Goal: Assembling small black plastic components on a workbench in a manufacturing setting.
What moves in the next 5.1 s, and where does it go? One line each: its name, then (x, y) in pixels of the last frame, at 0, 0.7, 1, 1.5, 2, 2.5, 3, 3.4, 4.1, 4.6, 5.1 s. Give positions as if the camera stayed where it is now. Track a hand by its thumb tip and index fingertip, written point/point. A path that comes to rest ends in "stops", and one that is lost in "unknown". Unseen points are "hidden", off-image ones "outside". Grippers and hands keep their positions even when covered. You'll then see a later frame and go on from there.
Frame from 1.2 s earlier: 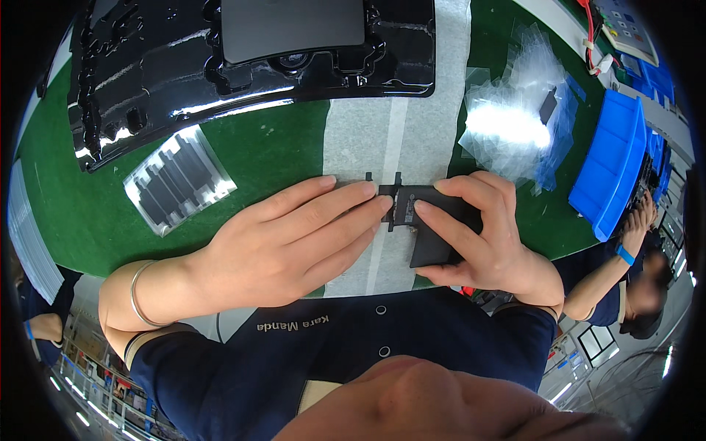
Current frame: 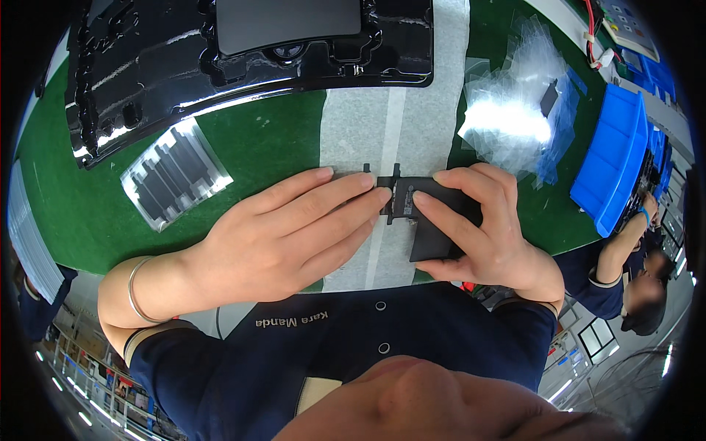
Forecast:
black L-shaped battery: (437, 209) (432, 207) (453, 227) (367, 312) (368, 296) (403, 305) (430, 308) (439, 271) (389, 299) (385, 299) (394, 319)
black tabbed adhesive strip: (393, 194) (391, 190) (420, 191) (392, 294) (410, 276) (440, 280) (434, 307) (454, 289) (422, 275) (423, 292) (427, 300)
black tabbed adhesive strip: (367, 171) (366, 174) (409, 197) (407, 332) (482, 277) (423, 286) stops
left hand: (324, 256)/(358, 215) (328, 251)/(358, 218) (348, 287)/(356, 272) (341, 312)/(289, 281) (354, 290)/(325, 286) (397, 300)/(366, 304) (414, 308)/(407, 324) (447, 336)/(440, 307) (383, 297)/(340, 220) (378, 297)/(358, 276) (387, 302)/(354, 328)
right hand: (431, 260)/(422, 200) (433, 255)/(419, 200) (447, 222)/(459, 192) (438, 303)/(451, 288) (483, 254)/(478, 256) (404, 295)/(417, 278) (401, 290)/(431, 300) (425, 266)/(456, 290) (421, 297)/(490, 267) (438, 297)/(463, 303) (437, 341)/(463, 330)

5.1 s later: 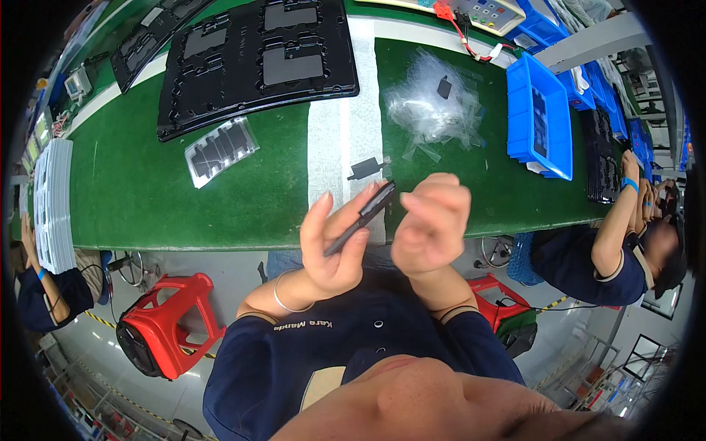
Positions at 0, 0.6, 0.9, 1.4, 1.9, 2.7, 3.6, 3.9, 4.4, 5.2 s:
black L-shaped battery: (359, 223) (352, 214) (354, 219) (352, 215) (343, 210) (343, 205) (330, 199) (331, 198) (333, 198) (308, 195)
black tabbed adhesive strip: (378, 196) (371, 188) (375, 199) (383, 189) (378, 187) (370, 183) (357, 170) (356, 168) (358, 167) (339, 168)
left hand: (358, 230)/(319, 191) (347, 230)/(316, 177) (351, 235)/(320, 179) (335, 224)/(307, 162) (347, 215)/(367, 206) (340, 214)/(367, 209) (333, 203)/(357, 184) (335, 203)/(357, 183) (339, 203)/(362, 183) (307, 198)/(323, 183)
right hand: (390, 216)/(403, 191) (377, 197)/(386, 181) (383, 204)/(393, 190) (385, 205)/(395, 192) (363, 206)/(366, 178) (372, 207)/(383, 177) (392, 149)/(366, 175) (370, 173)/(369, 179) (375, 174)/(371, 171) (396, 189)/(390, 167)

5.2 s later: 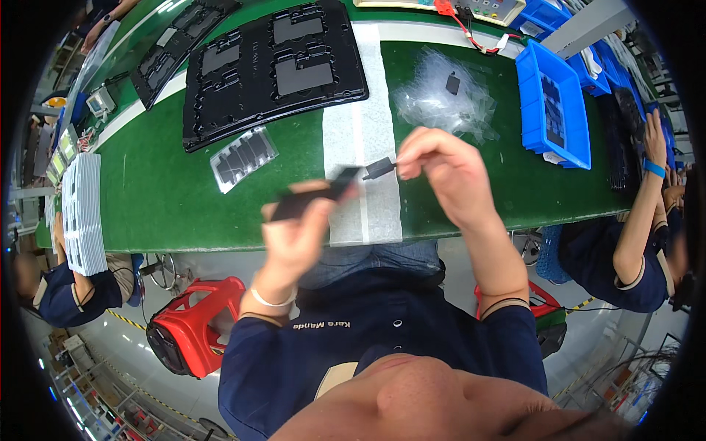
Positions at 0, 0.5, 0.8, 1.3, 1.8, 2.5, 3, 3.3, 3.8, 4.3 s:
black L-shaped battery: (320, 196) (204, 161) (198, 140) (216, 107) stops
black tabbed adhesive strip: (349, 170) (203, 121) (210, 100) hidden hidden hidden hidden hidden hidden hidden
black tabbed adhesive strip: (379, 168) (368, 181) (361, 203) (360, 227) (368, 202) (368, 159) (368, 164) (367, 162) (367, 157) (344, 171)
left hand: (320, 200)/(335, 185) (195, 173)/(200, 122) (198, 147)/(200, 109) (211, 119)/(211, 100) (311, 159)/(329, 129) (358, 167)/(361, 161) (357, 168)/(362, 163) (355, 163)/(362, 160) (353, 160)/(359, 158) (343, 161)/(344, 152)
right hand: (402, 186)/(396, 166) (387, 223)/(380, 186) (388, 245)/(371, 210) (390, 250)/(372, 231) (383, 217)/(378, 215) (363, 172)/(382, 161) (359, 183)/(375, 159) (354, 183)/(373, 159) (369, 143)/(376, 146) (435, 85)/(448, 68)

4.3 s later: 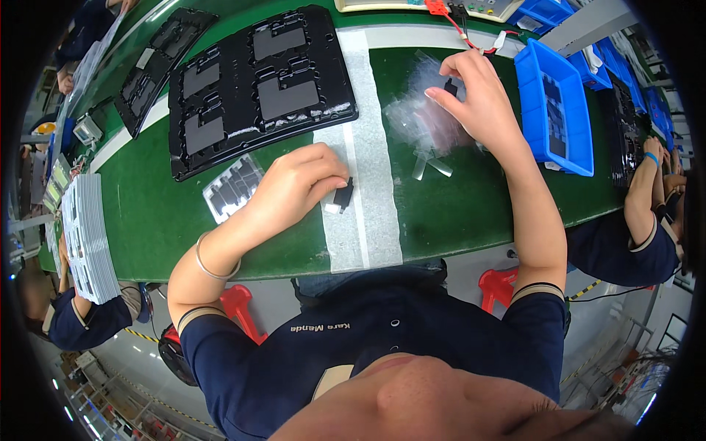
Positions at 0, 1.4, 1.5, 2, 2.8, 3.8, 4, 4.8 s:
black L-shaped battery: (277, 41) (278, 44) (277, 44) (283, 63) (364, 183) (408, 158) (409, 177) (401, 196)
black tabbed adhesive strip: (343, 195) (342, 181) (342, 181) (342, 181) hidden (347, 182) (349, 185) (364, 191)
left hand: (341, 184)/(342, 175) (269, 43)/(252, 31) (266, 44)/(249, 33) (255, 58)/(261, 60) (350, 183)/(359, 178) (328, 210)/(337, 185) (328, 232)/(340, 194) (330, 239)/(349, 200)
right hand: (433, 95)/(448, 76) (412, 138)/(402, 112) (422, 139)/(415, 118) unknown

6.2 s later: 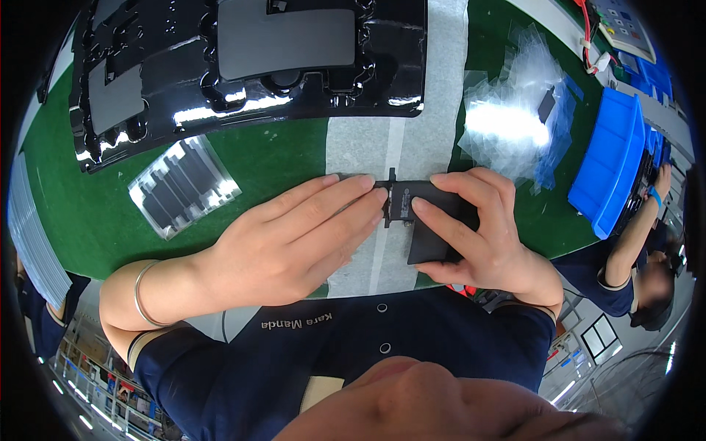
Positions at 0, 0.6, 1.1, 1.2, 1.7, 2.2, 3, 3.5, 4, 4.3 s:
black L-shaped battery: (434, 213) (428, 213) (409, 204) (415, 213) (322, 289) (348, 281) (388, 313) (413, 317) (432, 287) (397, 313)
black tabbed adhesive strip: (388, 197) (382, 196) (386, 185) (389, 198) (348, 267) (387, 265) (434, 271) (433, 315) (444, 305) (438, 286)
left hand: (330, 253)/(367, 212) (325, 254)/(360, 213) (334, 301)/(360, 301) (340, 322)/(333, 327) (319, 282)/(247, 232) (343, 275)/(334, 271) (380, 314)/(346, 347) (397, 319)/(399, 336) (450, 342)/(435, 305) (387, 305)/(336, 298)
right hand: (432, 262)/(421, 206) (428, 264)/(411, 220) (396, 220)/(410, 176) (401, 215)/(419, 180) (369, 304)/(397, 274) (449, 263)/(462, 260) (418, 286)/(440, 280) (413, 305)/(430, 307) (418, 293)/(444, 310) (421, 306)/(440, 292)

